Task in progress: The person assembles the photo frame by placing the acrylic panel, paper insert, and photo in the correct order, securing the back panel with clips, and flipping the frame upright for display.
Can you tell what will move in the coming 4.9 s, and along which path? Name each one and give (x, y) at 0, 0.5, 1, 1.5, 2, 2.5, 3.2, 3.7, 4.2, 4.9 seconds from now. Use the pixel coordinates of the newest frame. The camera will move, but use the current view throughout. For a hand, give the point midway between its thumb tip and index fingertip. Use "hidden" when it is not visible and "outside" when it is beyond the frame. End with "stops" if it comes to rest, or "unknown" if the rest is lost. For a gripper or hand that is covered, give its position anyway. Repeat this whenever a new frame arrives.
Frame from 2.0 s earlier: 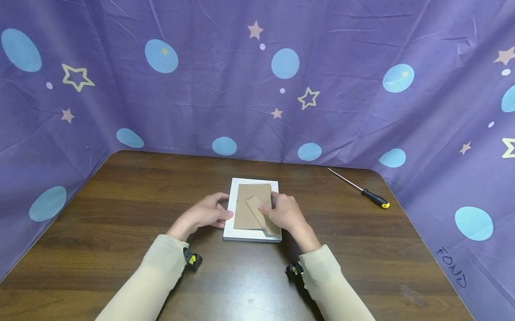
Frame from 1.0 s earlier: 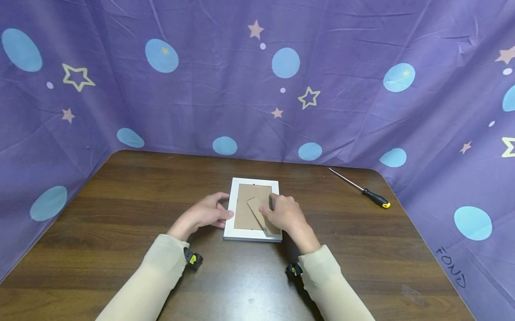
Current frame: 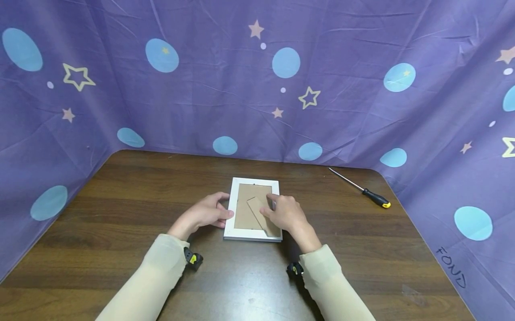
screwdriver with black and yellow handle: (360, 188) (360, 188) (360, 188) (360, 188) (360, 188) (360, 189) (353, 179) (321, 176) (303, 181) (292, 184)
right hand: (258, 200) (257, 201) (266, 195) (328, 179) (360, 188) (361, 193) (352, 182) (317, 177) (300, 182) (290, 186)

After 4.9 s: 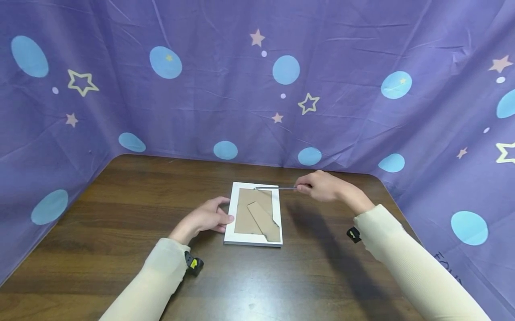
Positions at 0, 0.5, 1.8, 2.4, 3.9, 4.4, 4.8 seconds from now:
screwdriver with black and yellow handle: (293, 188) (291, 188) (291, 188) (287, 183) (286, 184) (283, 184) (278, 186)
right hand: (290, 190) (288, 189) (289, 189) (287, 186) (281, 187) (277, 188) (276, 192)

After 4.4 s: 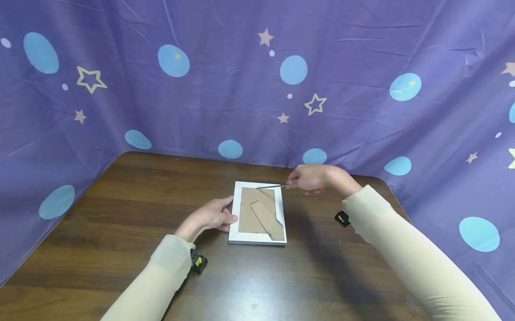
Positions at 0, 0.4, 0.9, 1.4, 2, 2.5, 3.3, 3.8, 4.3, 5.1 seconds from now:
screwdriver with black and yellow handle: (289, 185) (284, 187) (282, 191) (280, 196) (279, 202) (279, 207) (279, 213) (280, 212) (281, 210) (286, 201)
right hand: (282, 188) (281, 192) (280, 198) (281, 202) (278, 205) (278, 207) (278, 210) (278, 211) (280, 209) (280, 206)

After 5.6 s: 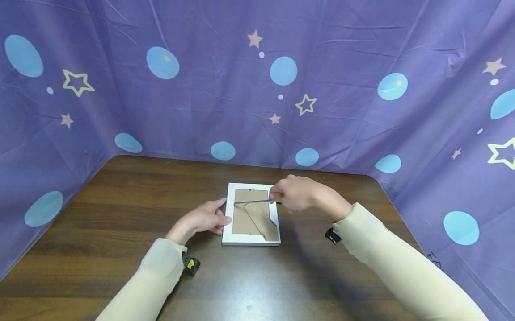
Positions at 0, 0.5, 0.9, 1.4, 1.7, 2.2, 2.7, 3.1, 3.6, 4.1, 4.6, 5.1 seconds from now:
screwdriver with black and yellow handle: (272, 200) (270, 198) (266, 192) (260, 184) (258, 180) (255, 179) (256, 180) (261, 183) (265, 185) (271, 191) (276, 199) (279, 206)
right hand: (266, 201) (264, 198) (259, 193) (258, 183) (255, 181) (251, 181) (250, 181) (256, 184) (260, 188) (263, 193) (271, 201) (273, 208)

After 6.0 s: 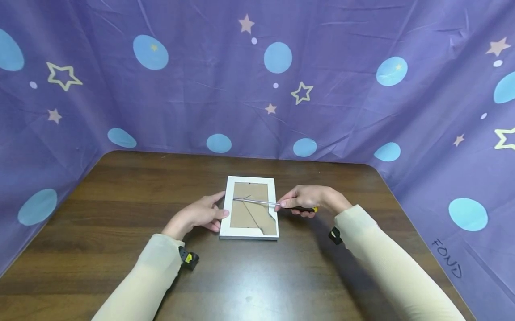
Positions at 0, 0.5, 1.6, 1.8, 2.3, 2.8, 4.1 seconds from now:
screwdriver with black and yellow handle: (277, 205) (276, 206) (275, 205) (275, 205) (286, 206) (303, 213) (290, 212)
right hand: (272, 209) (272, 210) (272, 208) (272, 209) (280, 209) (297, 215) (290, 213)

